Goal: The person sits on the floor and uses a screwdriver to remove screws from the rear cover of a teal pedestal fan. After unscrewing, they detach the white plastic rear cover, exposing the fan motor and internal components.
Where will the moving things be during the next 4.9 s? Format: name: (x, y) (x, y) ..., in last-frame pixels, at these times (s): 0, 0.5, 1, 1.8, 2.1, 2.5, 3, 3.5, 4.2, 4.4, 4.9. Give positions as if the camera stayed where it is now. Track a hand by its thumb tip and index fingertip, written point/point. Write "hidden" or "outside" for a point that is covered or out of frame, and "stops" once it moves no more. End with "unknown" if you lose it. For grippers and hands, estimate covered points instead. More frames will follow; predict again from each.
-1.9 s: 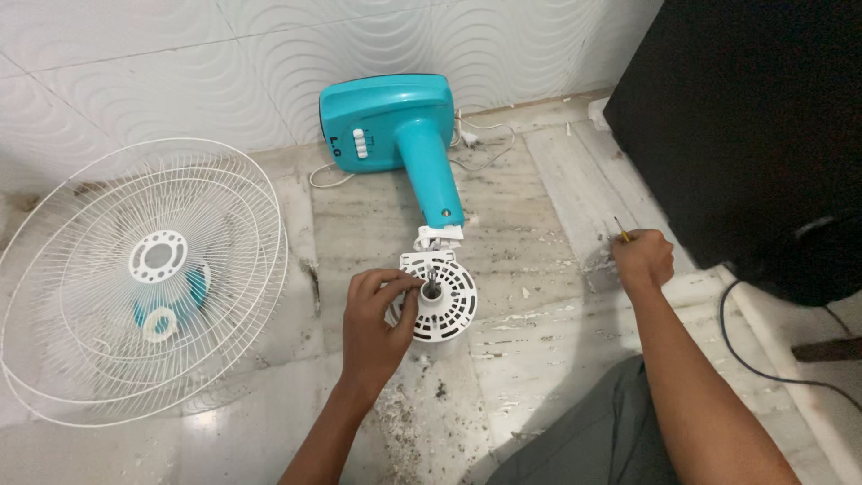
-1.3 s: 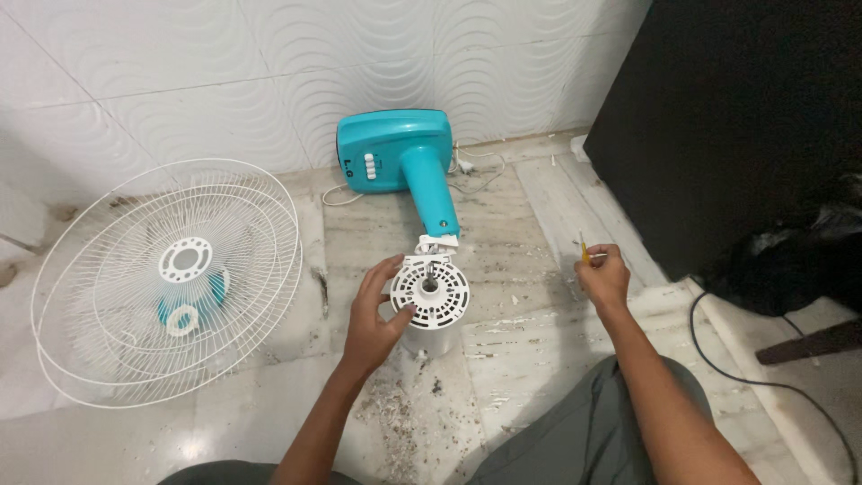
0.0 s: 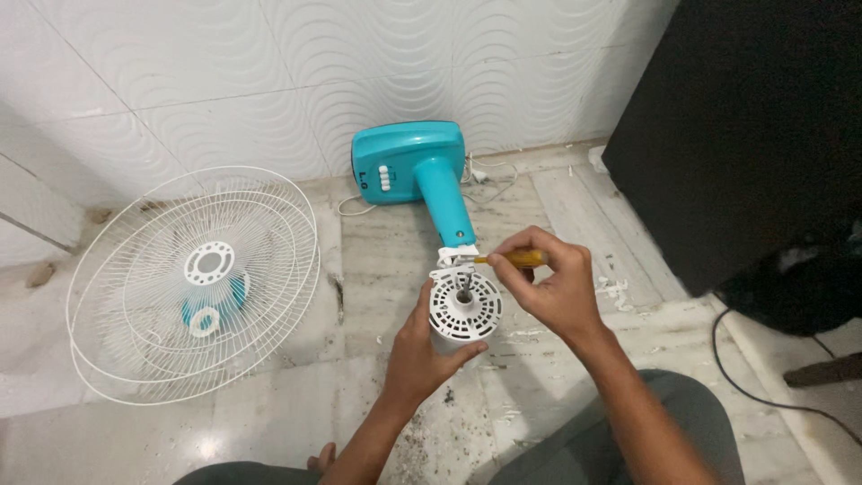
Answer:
yellow-handled screwdriver: (509, 259) (489, 275) (483, 293) (473, 302) (470, 296) (471, 296) (466, 299) (468, 290) (422, 278) (433, 282) (437, 286)
left hand: (484, 345)/(428, 276) (480, 353)/(445, 275) (487, 360)/(451, 276) (488, 362)/(451, 278) (486, 361)/(451, 277) (486, 363)/(452, 279) (485, 361)/(453, 277) (470, 326)/(452, 269) (432, 298)/(437, 285) (439, 302)/(439, 289) (447, 305)/(440, 297)
right hand: (496, 261)/(502, 257) (473, 277)/(476, 276) (468, 298)/(471, 296) (467, 317)/(472, 301) (445, 304)/(468, 300) (459, 298)/(482, 289) (452, 312)/(473, 302) (450, 290)/(481, 283) (490, 277)/(488, 262) (490, 287)/(479, 288) (489, 294)/(477, 304)

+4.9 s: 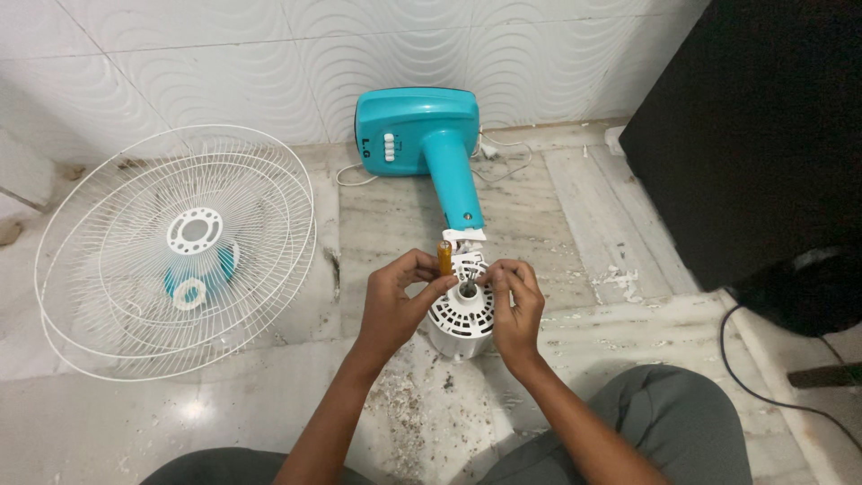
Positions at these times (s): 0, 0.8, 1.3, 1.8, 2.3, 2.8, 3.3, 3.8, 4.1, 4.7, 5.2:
left hand: (455, 282)/(448, 274) (461, 277)/(446, 275) (458, 273)/(446, 276) (457, 280)/(445, 274) (446, 276)/(453, 255) (450, 278)/(445, 258) (456, 281)/(444, 262) (448, 282)/(450, 264) (446, 288)/(444, 269) (453, 278)/(443, 266) (453, 285)/(454, 265)
right hand: (498, 271)/(484, 282) (496, 272)/(482, 281) (460, 270)/(481, 245) (446, 256)/(455, 245) (454, 255)/(445, 238) (449, 266)/(456, 237) (448, 266)/(453, 241) (451, 265)/(440, 237) (449, 281)/(424, 246) (439, 273)/(445, 240) (450, 263)/(446, 238)

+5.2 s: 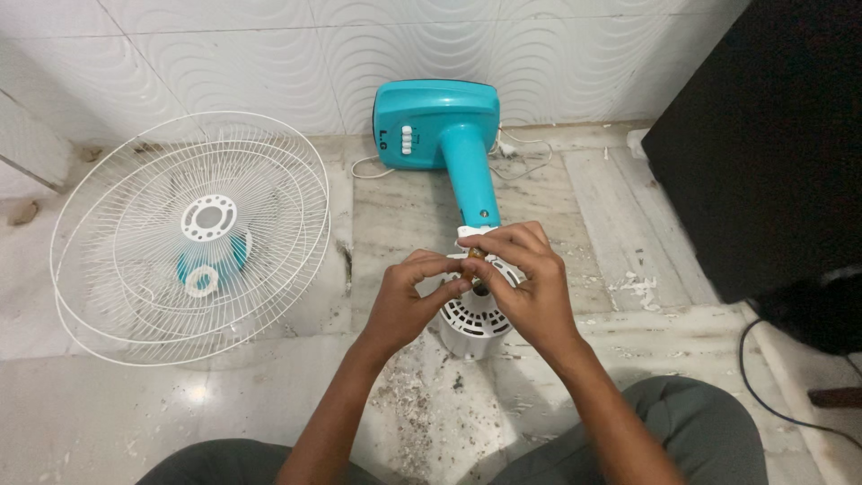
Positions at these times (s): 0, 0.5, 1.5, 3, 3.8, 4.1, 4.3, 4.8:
yellow-handled screwdriver: (471, 261) (468, 253) (460, 248) (462, 260) (465, 255) (468, 252) (468, 252) (472, 261)
right hand: (468, 265)/(464, 238) (475, 246)/(454, 219) (461, 246)/(453, 227) (469, 257)/(462, 239) (459, 260)/(475, 237) (463, 258)/(471, 237) (467, 255)/(470, 234) (478, 261)/(468, 236)

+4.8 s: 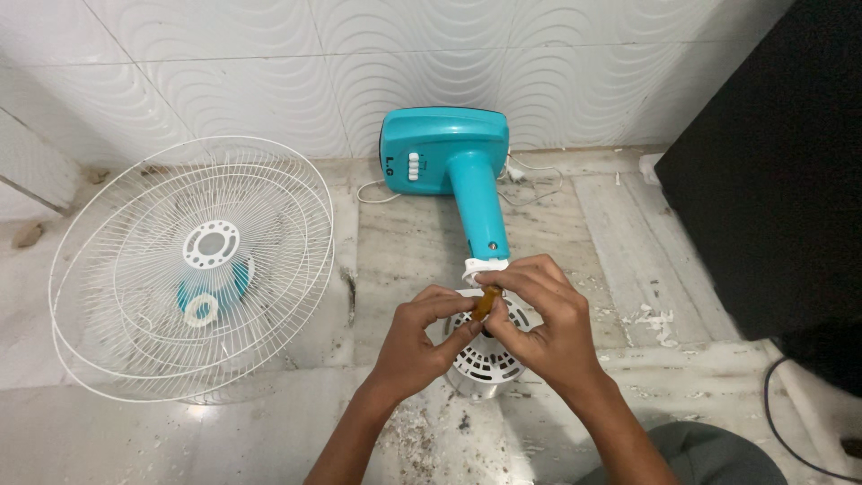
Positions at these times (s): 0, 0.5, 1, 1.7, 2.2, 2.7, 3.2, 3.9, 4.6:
yellow-handled screwdriver: (485, 302) (481, 302) (481, 302) (474, 309) (476, 305) (478, 308) (484, 302) (484, 323) (529, 364)
left hand: (479, 328)/(482, 304) (481, 328)/(478, 306) (484, 328)/(474, 309) (477, 330)/(475, 306) (484, 330)/(464, 315) (479, 331)/(483, 305) (480, 328)/(471, 305) (464, 351)/(468, 333) (467, 336)/(466, 332)
right hand: (491, 303)/(482, 277) (488, 297)/(488, 266) (478, 303)/(483, 280) (494, 319)/(458, 283) (462, 321)/(477, 288) (484, 317)/(465, 283) (466, 321)/(485, 285) (496, 334)/(464, 301) (530, 389)/(513, 357)

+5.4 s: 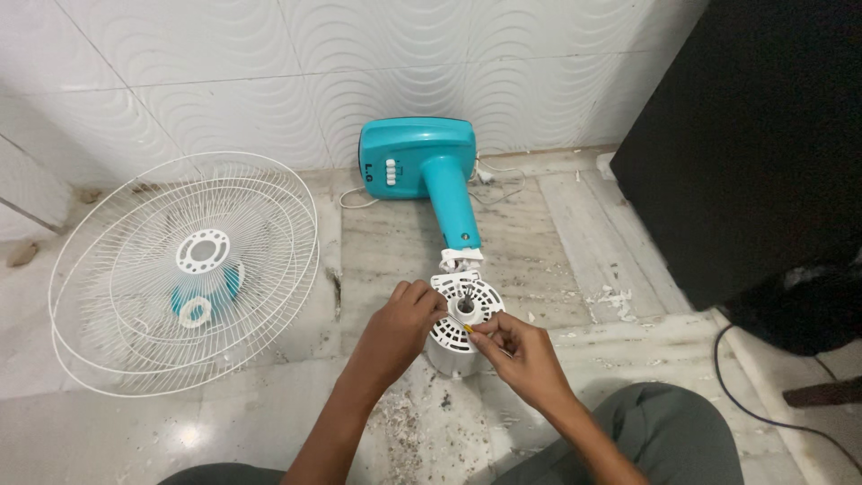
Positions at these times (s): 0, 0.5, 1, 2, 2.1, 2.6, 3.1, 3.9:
yellow-handled screwdriver: (471, 330) (475, 335) (475, 335) (476, 337) (475, 338) (501, 339) stops
left hand: (443, 317)/(439, 311) (439, 318)/(444, 310) (441, 318)/(440, 312) (439, 317)/(441, 311) (440, 318)/(441, 313) (435, 322)/(440, 315) (426, 317)/(425, 306) (427, 325)/(426, 315)
right hand: (471, 336)/(473, 339) (474, 342)/(478, 335) (474, 342)/(477, 338) (474, 342)/(475, 340) (475, 343)/(474, 340) (493, 341)/(495, 335) stops

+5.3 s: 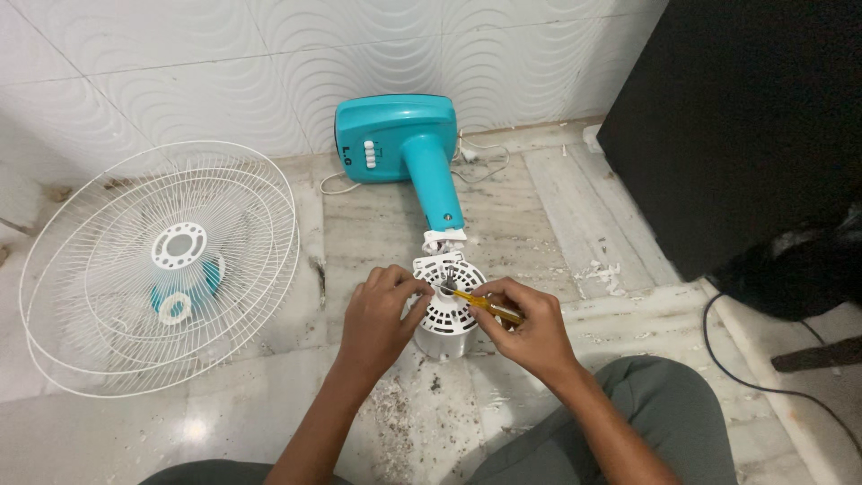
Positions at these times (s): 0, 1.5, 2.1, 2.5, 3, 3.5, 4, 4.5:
yellow-handled screwdriver: (486, 304) (488, 305) (488, 297) (492, 334) (557, 276) (625, 237) (636, 230) (551, 204)
small metal screw: hidden hidden (407, 284) (456, 296) hidden hidden hidden hidden
left hand: (428, 301)/(426, 296) (431, 301)/(417, 293) (401, 273)/(409, 278) (448, 307)/(452, 295) (417, 286)/(411, 269) (455, 306)/(433, 269) (459, 308)/(436, 268) (461, 315)/(427, 251)
right hand: (475, 308)/(477, 292) (474, 308)/(475, 288) (477, 303)/(478, 286) (462, 319)/(463, 295) (534, 260)/(533, 252) (613, 246)/(618, 246) (618, 237)/(627, 232) (540, 213)/(540, 203)

